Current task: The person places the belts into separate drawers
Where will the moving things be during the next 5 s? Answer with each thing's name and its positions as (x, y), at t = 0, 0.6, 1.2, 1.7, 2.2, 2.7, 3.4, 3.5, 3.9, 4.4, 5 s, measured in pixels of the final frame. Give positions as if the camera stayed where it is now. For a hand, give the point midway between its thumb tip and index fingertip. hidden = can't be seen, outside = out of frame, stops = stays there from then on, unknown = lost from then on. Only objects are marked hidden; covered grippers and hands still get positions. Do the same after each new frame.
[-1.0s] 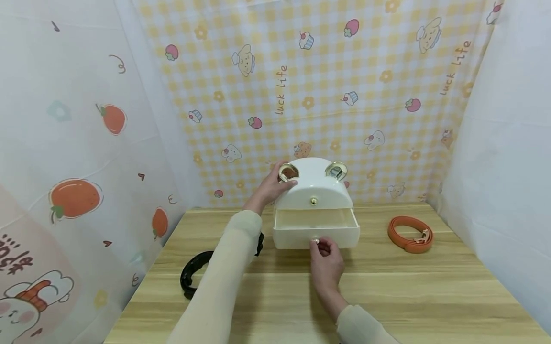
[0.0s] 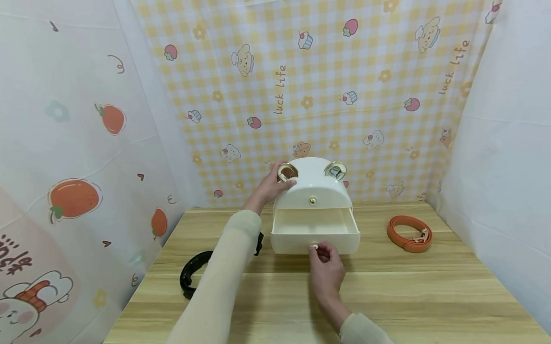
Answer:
right hand: (311, 248) (312, 253) (312, 254) (313, 255) (314, 257) (335, 259) (417, 226) (425, 226) (423, 236) (415, 240) (414, 242)

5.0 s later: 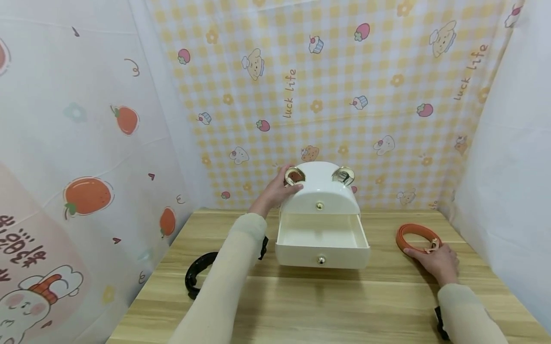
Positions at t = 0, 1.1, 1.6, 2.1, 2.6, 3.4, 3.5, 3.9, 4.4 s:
coiled orange belt: (419, 241) (421, 243) (422, 243) (419, 240) (412, 233) (402, 219) (399, 218) (383, 218) (362, 223)
right hand: (424, 251) (425, 255) (425, 254) (423, 251) (419, 242) (410, 224) (407, 223) (391, 221) (370, 225)

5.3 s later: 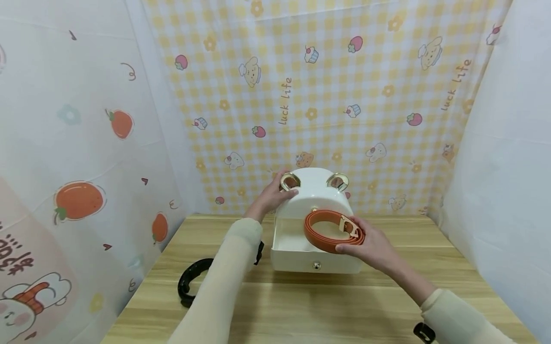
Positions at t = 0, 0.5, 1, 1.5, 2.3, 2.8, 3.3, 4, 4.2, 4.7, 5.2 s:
coiled orange belt: (333, 231) (328, 235) (319, 236) (318, 236) (315, 237) (313, 235) (312, 238) (314, 232) stops
right hand: (339, 233) (333, 236) (326, 237) (321, 236) (315, 237) (314, 234) (316, 233) (322, 227) (321, 234) (316, 262) (313, 268)

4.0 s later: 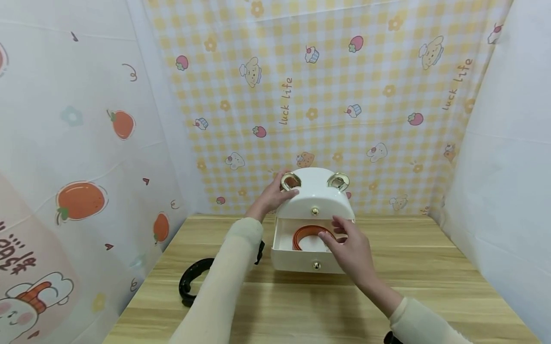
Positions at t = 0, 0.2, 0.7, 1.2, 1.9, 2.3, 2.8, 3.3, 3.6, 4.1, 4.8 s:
white rectangular drawer with gold knob: (316, 254) (316, 254) (316, 254) (316, 254) (316, 253) (317, 248) (317, 243) (317, 238) (317, 236) (315, 232) (316, 229)
right hand: (323, 227) (321, 234) (317, 262) (313, 267) (312, 265) (312, 259) (313, 252) (313, 246) (313, 241) (312, 235) (311, 231)

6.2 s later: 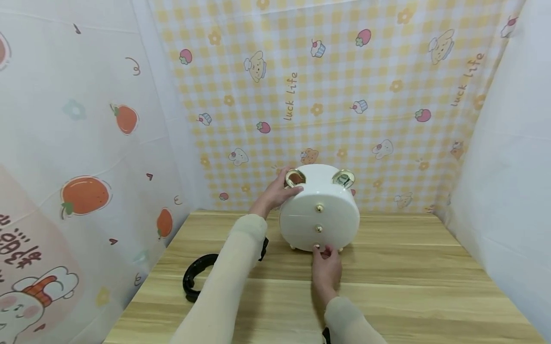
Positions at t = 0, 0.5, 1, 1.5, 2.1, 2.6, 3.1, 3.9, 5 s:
left hand: (296, 177) (296, 177) (296, 177) (294, 176) (283, 177) (268, 195) (285, 222) (309, 246) (316, 247)
right hand: (318, 248) (319, 247) (340, 229) (357, 184) (336, 172) stops

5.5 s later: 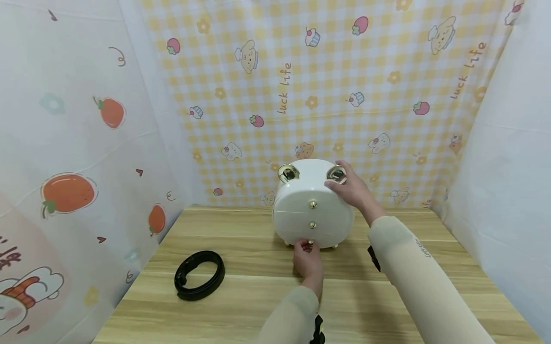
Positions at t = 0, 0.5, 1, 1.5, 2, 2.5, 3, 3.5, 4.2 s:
white curved-bottom drawer with gold knob: (313, 241) (312, 244) (313, 252) (315, 258) (314, 262) stops
left hand: (311, 244) (312, 252) (314, 264) (315, 271) (314, 280) (315, 284) (314, 282) (299, 248) (268, 215)

